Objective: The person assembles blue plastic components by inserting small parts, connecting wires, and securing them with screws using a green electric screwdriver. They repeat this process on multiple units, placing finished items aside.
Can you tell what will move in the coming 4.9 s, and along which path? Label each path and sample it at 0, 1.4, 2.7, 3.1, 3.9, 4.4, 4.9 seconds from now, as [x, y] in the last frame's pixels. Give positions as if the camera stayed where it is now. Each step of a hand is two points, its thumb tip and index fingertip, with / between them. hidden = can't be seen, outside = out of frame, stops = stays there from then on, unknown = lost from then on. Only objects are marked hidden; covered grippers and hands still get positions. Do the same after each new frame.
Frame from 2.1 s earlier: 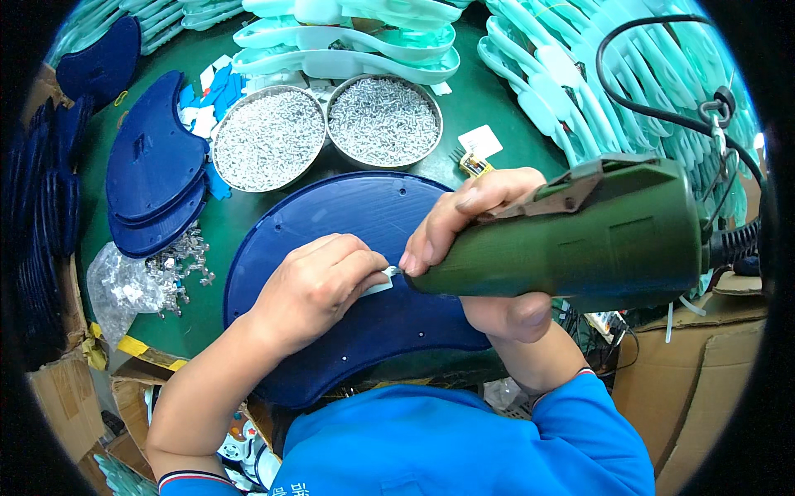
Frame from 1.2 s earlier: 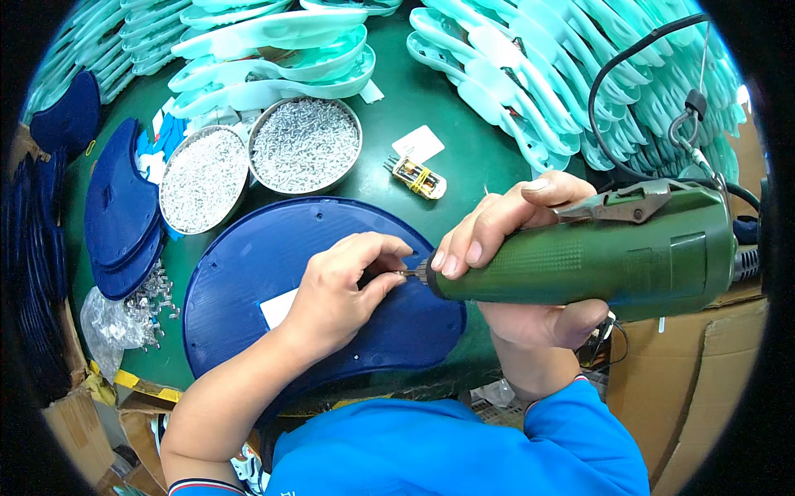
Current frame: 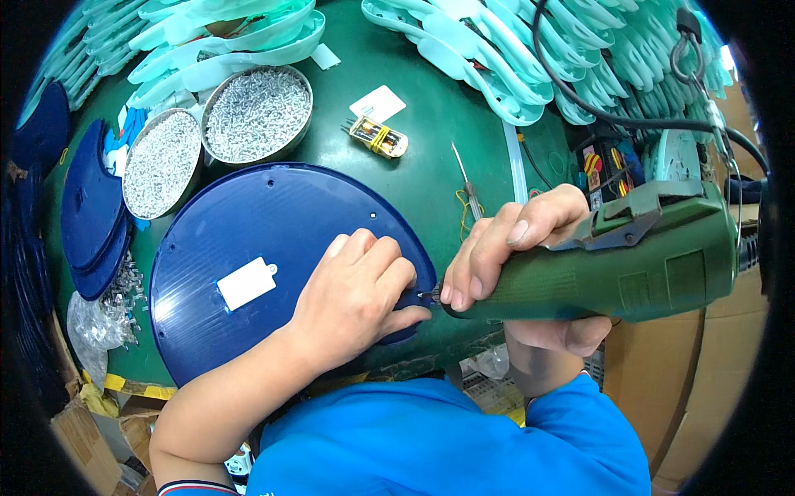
green electric screwdriver: [602, 263] [366, 46] [352, 48] [339, 30] [117, 136] [121, 133] [73, 288]
left hand: [409, 314]/[399, 287] [263, 205]/[251, 195] [261, 212]/[259, 194] [266, 214]/[253, 206] [183, 181]/[172, 178] [191, 270]/[175, 262] [181, 329]/[161, 327]
right hand: [611, 366]/[514, 223] [374, 56]/outside [201, 127]/[244, 62] [240, 68]/[246, 35] [40, 234]/[108, 119] [66, 250]/[103, 167] [50, 378]/[71, 232]

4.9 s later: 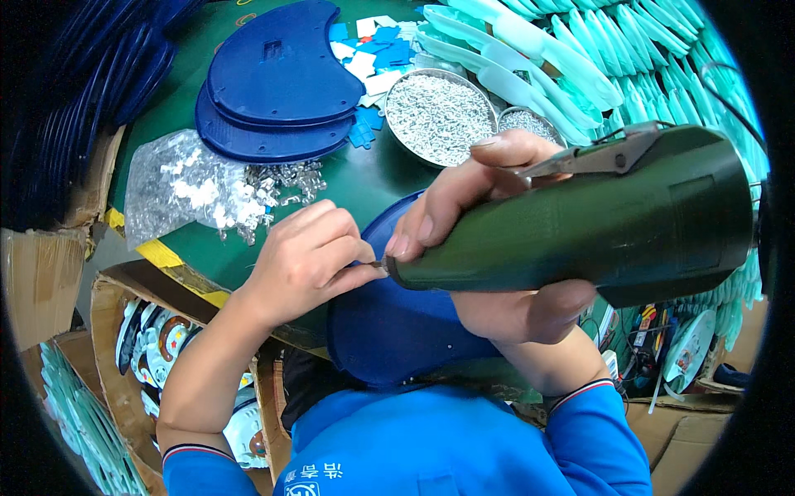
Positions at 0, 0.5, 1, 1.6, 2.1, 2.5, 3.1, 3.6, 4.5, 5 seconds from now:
green electric screwdriver: [584, 223] [531, 234] [553, 343] [588, 321] [626, 274] [637, 256] [648, 239] stops
blue-backed toy unit with white battery door: [429, 304] [429, 304] [429, 304] [438, 261] [194, 292] [119, 397] hidden hidden hidden hidden
dark blue plastic back cover: [280, 64] [280, 64] [280, 64] [280, 64] [280, 64] [280, 64] [270, 64] [275, 37] [138, 286] [348, 286]
mint plastic housing with wiring: [534, 45] [534, 45] [534, 45] [534, 45] [534, 45] [534, 45] [525, 31] [487, 134] [508, 281] [508, 281]
left hand: [371, 271]/[359, 258] [358, 297]/[339, 286] [354, 344]/[342, 341] [367, 345]/[341, 326] [23, 314]/[50, 264] [96, 372]/[84, 350] [320, 65]/[285, 51] outside outside/[109, 367] [225, 303]/[359, 275]
right hand: [586, 301]/[459, 111] [462, 345]/[383, 167] [511, 472]/[379, 297] [618, 397]/[543, 264] [660, 240]/[651, 227] unknown

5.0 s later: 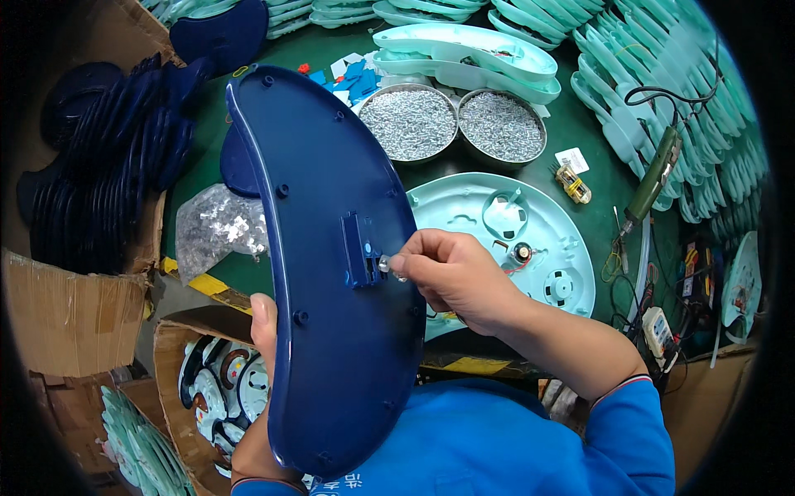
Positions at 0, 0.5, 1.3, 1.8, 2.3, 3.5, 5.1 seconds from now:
left hand: [245, 288]/[343, 257] [260, 306]/[354, 286] unknown
right hand: [388, 264]/[398, 276] [421, 296]/[398, 274] [411, 291]/[395, 273] [400, 281]/[397, 270] [398, 295]/[386, 274] [410, 302]/[399, 276] [395, 292]/[396, 276]

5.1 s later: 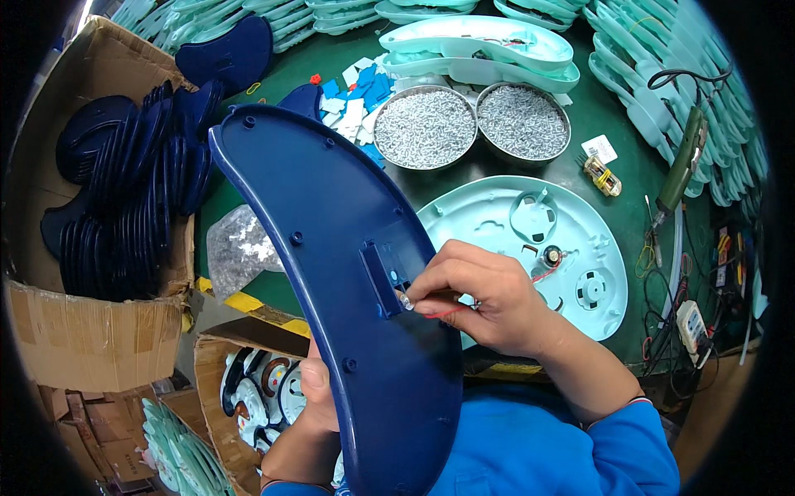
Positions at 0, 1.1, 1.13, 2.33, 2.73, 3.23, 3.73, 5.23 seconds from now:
dark blue plastic back cover: [366, 298] [360, 298] [358, 299] [479, 240] [495, 246] [488, 247] [500, 246] [477, 208]
yellow-banded battery test pack: [601, 176] [601, 176] [601, 176] [601, 176] [601, 176] [601, 176] [601, 176] [481, 186]
left hand: [351, 358]/[383, 285] [297, 342]/[345, 275] [301, 338]/[346, 277] [422, 247]/[423, 237] [430, 232]/[423, 229] [424, 246]/[415, 231] [438, 262]/[372, 137] [505, 357]/[522, 348]
right hand: [421, 310]/[420, 295] [426, 323]/[413, 301] [425, 328]/[411, 305] [561, 202]/[472, 220] [559, 209]/[472, 225] [563, 215]/[467, 231] [615, 254]/[461, 240] [483, 201]/[471, 173]

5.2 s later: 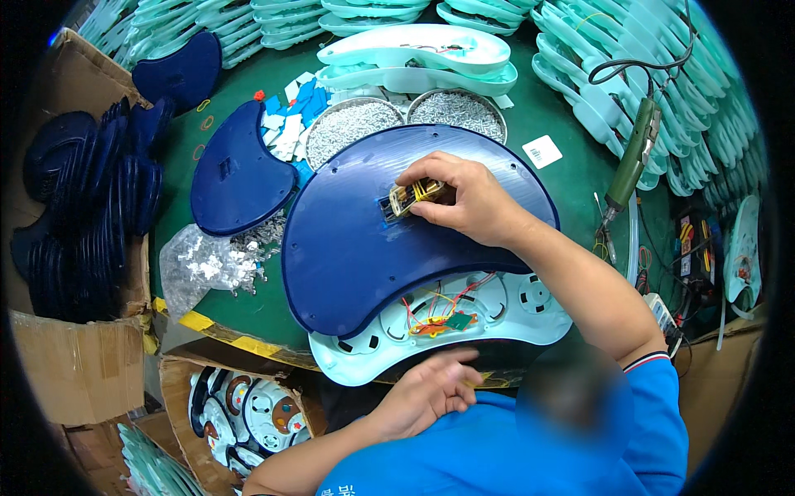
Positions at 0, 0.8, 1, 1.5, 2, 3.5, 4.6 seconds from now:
dark blue plastic back cover: [397, 217] [397, 217] [397, 217] [397, 217] [420, 216] [433, 272] [437, 263]
yellow-banded battery test pack: [416, 195] [417, 192] [426, 182] [546, 167] hidden [553, 175] [553, 175]
left hand: [451, 365]/[471, 355] [430, 346]/[461, 346] [457, 359]/[472, 347] [449, 332]/[460, 317] [301, 267]/[284, 239] [306, 200]/[315, 175] [426, 302]/[448, 272]
right hand: [419, 210]/[406, 182] [417, 210]/[403, 180] [423, 199]/[419, 168] [544, 175]/[561, 171] [514, 170]/[520, 143] [477, 201]/[486, 174] [486, 295]/[474, 257]

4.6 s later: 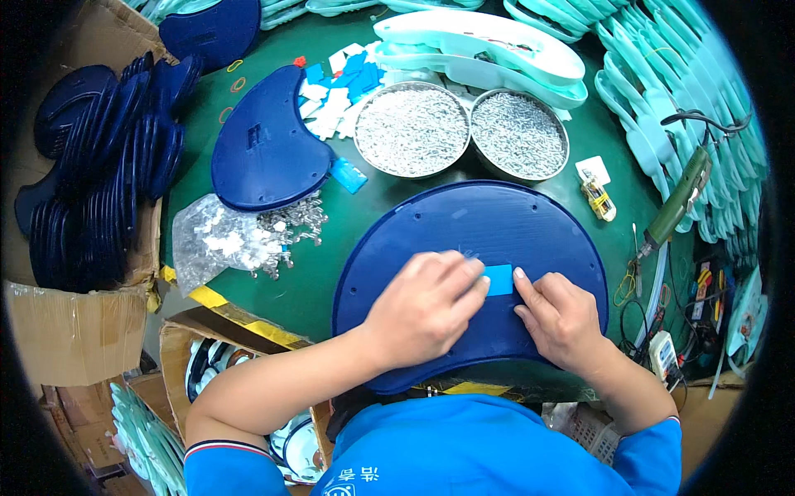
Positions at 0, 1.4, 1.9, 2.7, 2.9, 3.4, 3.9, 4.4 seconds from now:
green electric screwdriver: [679, 197] [679, 207] [711, 309] [700, 365] [703, 369] [691, 373] [654, 395] [577, 414]
left hand: [462, 312]/[490, 285] [505, 169]/[505, 163] [494, 320]/[504, 315] [504, 333]/[506, 326] [502, 338]/[505, 331] [502, 347]/[504, 336] [494, 341]/[491, 328] [441, 341]/[442, 333]
right hand: [520, 311]/[517, 273] [674, 221]/[678, 197] [710, 361]/[689, 219] [675, 444]/[693, 292] [672, 449]/[687, 296] [646, 420]/[621, 286] [610, 441]/[597, 284] [502, 458]/[479, 346]

